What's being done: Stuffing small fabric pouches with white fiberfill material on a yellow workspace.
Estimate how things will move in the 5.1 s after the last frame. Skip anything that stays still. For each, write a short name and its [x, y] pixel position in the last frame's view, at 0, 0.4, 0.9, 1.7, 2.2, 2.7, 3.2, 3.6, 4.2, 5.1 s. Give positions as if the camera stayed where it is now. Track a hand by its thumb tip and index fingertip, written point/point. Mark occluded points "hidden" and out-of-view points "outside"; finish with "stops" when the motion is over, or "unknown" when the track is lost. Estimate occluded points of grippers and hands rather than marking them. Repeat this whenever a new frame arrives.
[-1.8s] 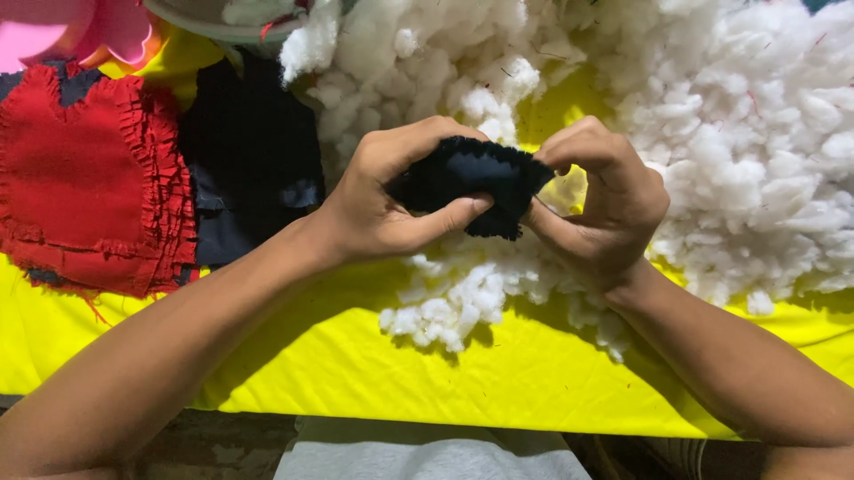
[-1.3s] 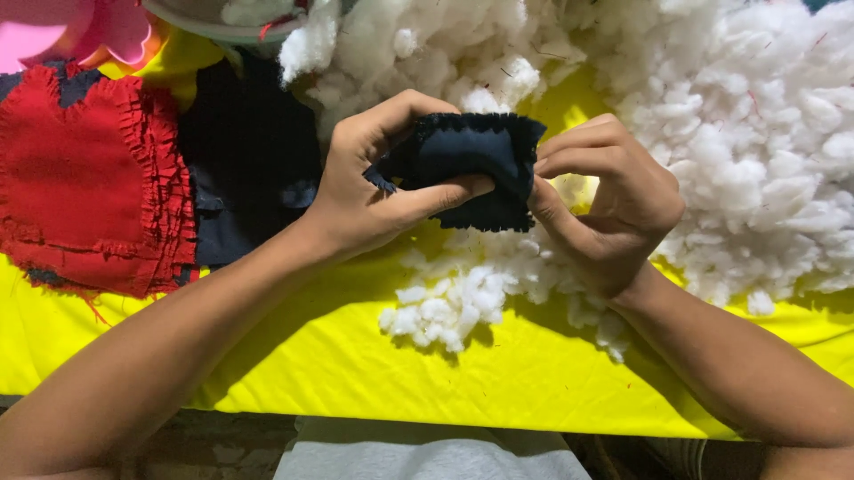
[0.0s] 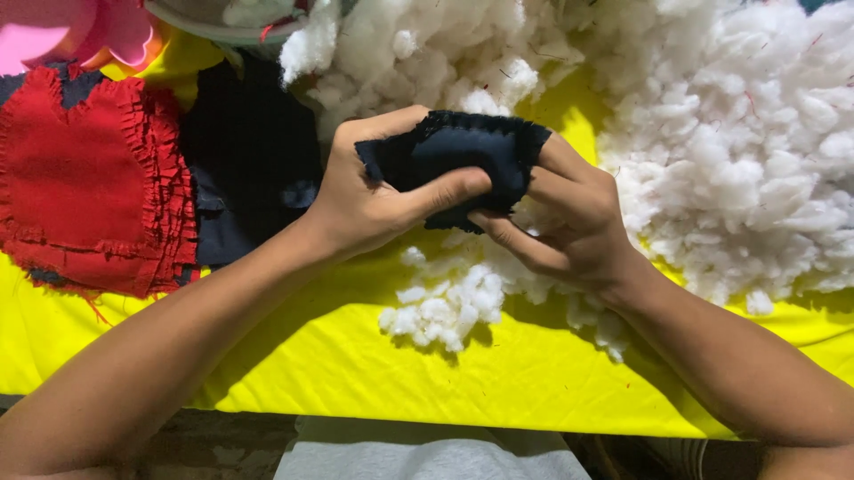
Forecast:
dark navy fabric pouch: [458, 164] [461, 168] [458, 153] [471, 170] [477, 175] [479, 175] [476, 179] [476, 170] [475, 177] [469, 180]
left hand: [482, 177]/[469, 157] [479, 189]/[470, 155] [485, 176]/[471, 143] [480, 175]/[419, 201] [489, 190]/[418, 207] [472, 162]/[434, 193] [478, 172]/[428, 200] [470, 158]/[437, 186] [473, 164]/[427, 194] [471, 154]/[448, 194]
right hand: [479, 210]/[491, 187] [482, 209]/[493, 195] [486, 209]/[489, 175] [486, 225]/[494, 195] [488, 234]/[494, 192] [506, 207]/[501, 184] [497, 220]/[498, 204] [501, 212]/[508, 181] [486, 218]/[499, 194] [483, 227]/[488, 197]

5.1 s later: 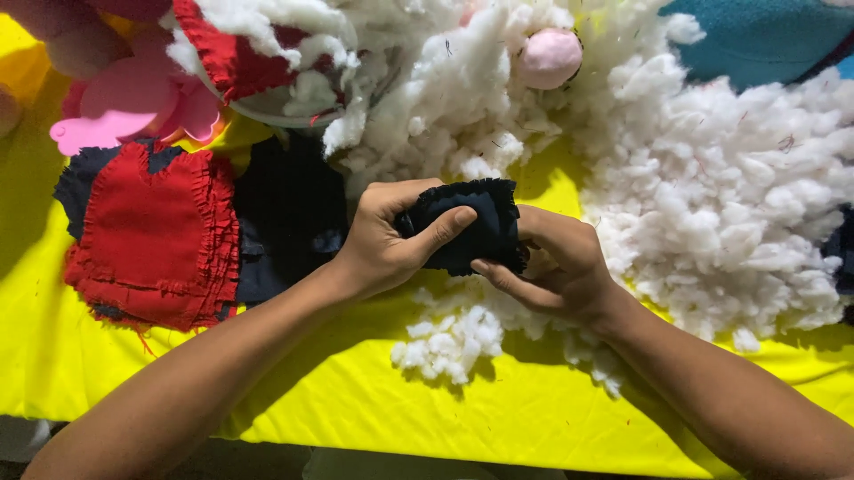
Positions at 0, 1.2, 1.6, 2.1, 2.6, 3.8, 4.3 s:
dark navy fabric pouch: [467, 227] [434, 173] [468, 235] [455, 213] [461, 232] [466, 229] [469, 230]
small white fiberfill tuft: hidden [495, 207] [490, 207] [578, 211] [538, 215] hidden hidden
left hand: [467, 205]/[450, 238] [452, 196]/[430, 172] [474, 240]/[477, 217] [465, 218]/[469, 202] [476, 242]/[476, 225] [486, 248]/[485, 217] [487, 249]/[487, 215]
right hand: [481, 267]/[483, 241] [493, 209]/[504, 196] [503, 218]/[503, 212] [585, 222]/[609, 211] [551, 210]/[561, 212] [503, 245]/[527, 222] [517, 239]/[565, 219]

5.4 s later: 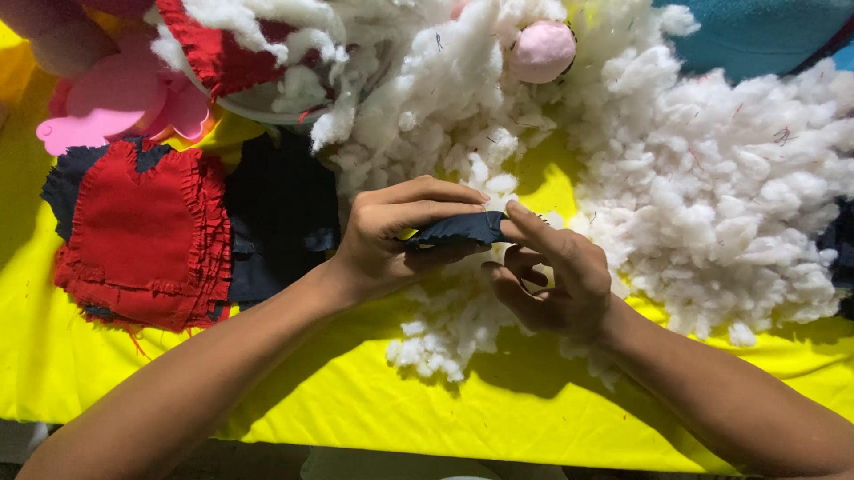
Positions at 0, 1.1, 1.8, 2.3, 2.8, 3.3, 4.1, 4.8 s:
dark navy fabric pouch: [460, 229] [462, 232] [457, 233] [465, 240] [468, 249] [473, 256] [456, 214] [464, 219]
small white fiberfill tuft: hidden hidden hidden [498, 189] [494, 203] [509, 220] [522, 217] [512, 226]
left hand: [482, 236]/[485, 213] [482, 239]/[489, 218] [477, 238]/[488, 214] [493, 253]/[496, 185] [483, 259]/[502, 194] [479, 259]/[504, 216] [473, 219]/[479, 182] [471, 216]/[487, 190]
right hand: [500, 264]/[515, 204] [499, 261]/[520, 199] [504, 257]/[526, 194] [494, 232]/[494, 198] [490, 229]/[484, 218] [498, 216]/[508, 185] [520, 209]/[538, 196] [514, 223]/[535, 207]

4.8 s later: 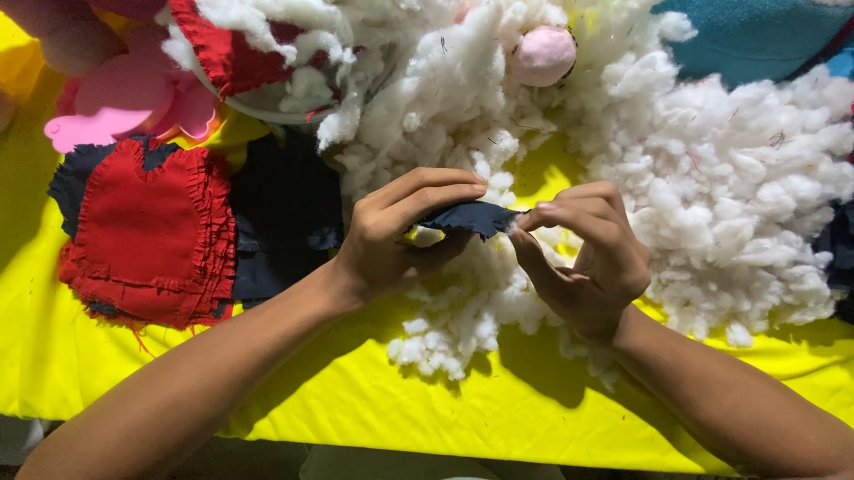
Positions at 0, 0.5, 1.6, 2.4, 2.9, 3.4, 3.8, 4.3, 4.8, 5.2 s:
dark navy fabric pouch: [467, 217] [467, 219] [468, 225] [461, 213] [466, 203] [467, 207] [471, 211] [470, 212] [486, 222] [500, 223]
left hand: [473, 215]/[490, 189] [476, 213]/[488, 189] [475, 233]/[481, 200] [477, 230]/[464, 177] [468, 214]/[449, 162] [471, 224]/[455, 183] [472, 230]/[453, 211] [474, 224]/[440, 230] [474, 224]/[475, 206] [470, 224]/[473, 212]
right hand: [515, 222]/[536, 206] [514, 244]/[556, 199] [514, 259]/[563, 209] [494, 240]/[543, 180] [487, 240]/[543, 174] [495, 240]/[582, 171] [502, 249]/[581, 174] [525, 240]/[593, 186] [502, 231]/[514, 218] [501, 221]/[518, 222]

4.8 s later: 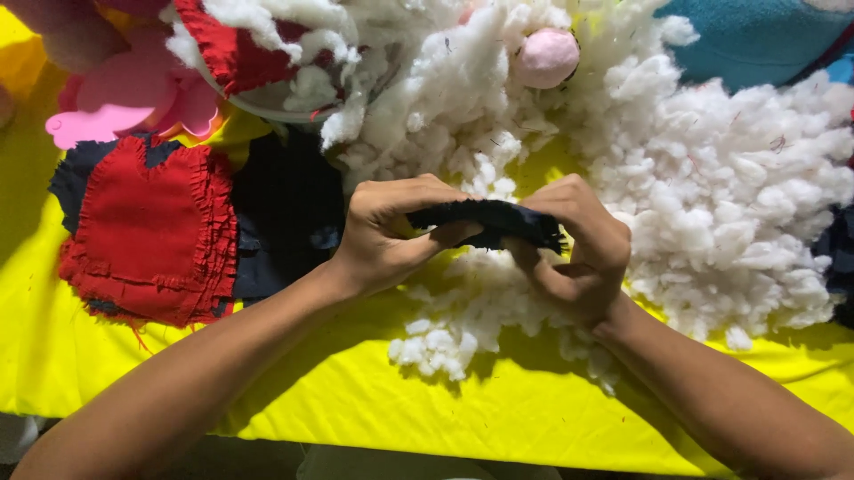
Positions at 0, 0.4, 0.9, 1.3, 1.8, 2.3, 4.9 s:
left hand: [476, 224]/[477, 206] [471, 224]/[474, 212] [478, 223]/[476, 228] [473, 222]/[467, 229] [490, 252]/[482, 210] [480, 237]/[470, 218] [471, 211]/[474, 197]
right hand: [504, 232]/[516, 219] [503, 221]/[519, 222] [501, 238]/[503, 232] [499, 240]/[505, 246] [509, 224]/[508, 235] [512, 229]/[510, 227] [785, 86]/[784, 109]

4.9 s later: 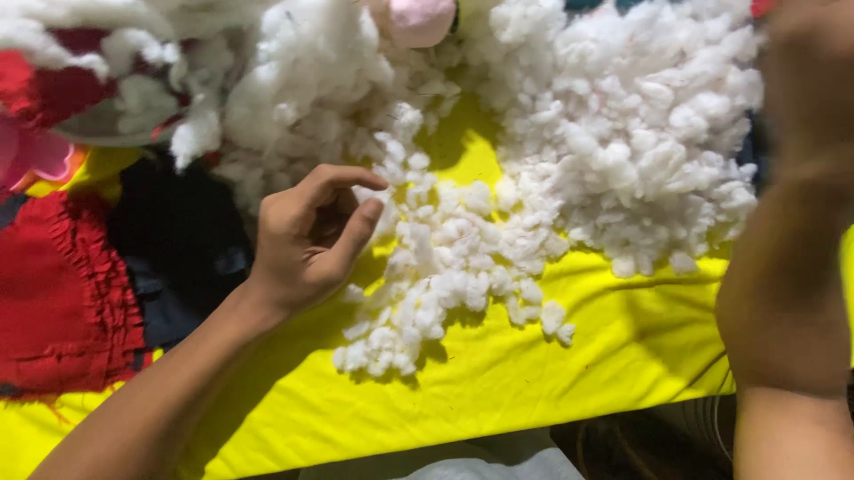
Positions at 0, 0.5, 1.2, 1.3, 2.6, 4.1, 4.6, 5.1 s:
small white fiberfill tuft: hidden [390, 199] [387, 210] [386, 214] [406, 224] [407, 222] [400, 213] [410, 225]
left hand: [377, 204]/[380, 187] [396, 218]/[392, 186] [379, 211]/[385, 206] [373, 210]/[382, 205] [400, 226]/[400, 225] [398, 217]/[404, 220] [379, 207]/[384, 211] [400, 234]/[393, 203]
right hand: outside/[679, 24] [417, 214]/[396, 171] [443, 186]/[432, 196] [453, 176]/[443, 187] [433, 208]/[419, 224] [418, 213]/[406, 217] [419, 209]/[417, 219] [421, 217]/[422, 225]

